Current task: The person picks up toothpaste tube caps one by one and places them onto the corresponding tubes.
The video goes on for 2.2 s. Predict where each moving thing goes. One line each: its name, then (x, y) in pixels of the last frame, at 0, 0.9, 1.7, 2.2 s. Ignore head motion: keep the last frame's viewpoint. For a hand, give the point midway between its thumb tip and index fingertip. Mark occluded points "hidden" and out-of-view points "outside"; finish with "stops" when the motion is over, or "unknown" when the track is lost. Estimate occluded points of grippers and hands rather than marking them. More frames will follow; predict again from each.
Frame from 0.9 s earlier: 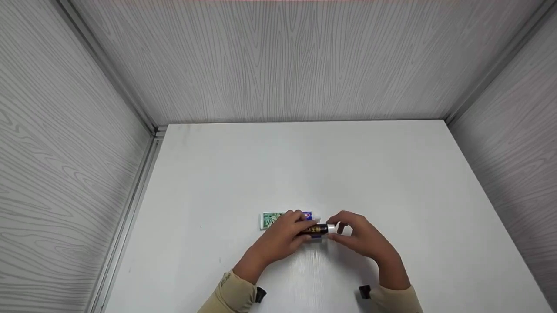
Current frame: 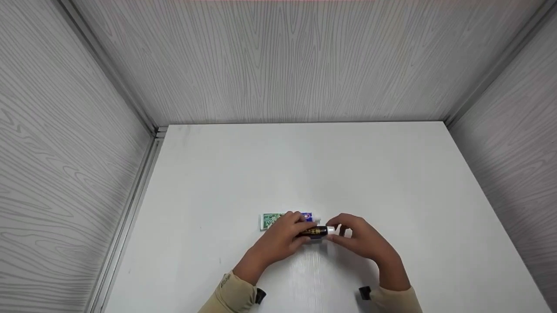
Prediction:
black toothpaste tube: (303, 232) (296, 224) (281, 208) (277, 205)
small white toothpaste cap: (331, 230) (323, 222) (307, 205) (302, 203)
left hand: (309, 227) (303, 219) (288, 203) (283, 199)
right hand: (322, 229) (327, 217) (333, 213) (334, 214)

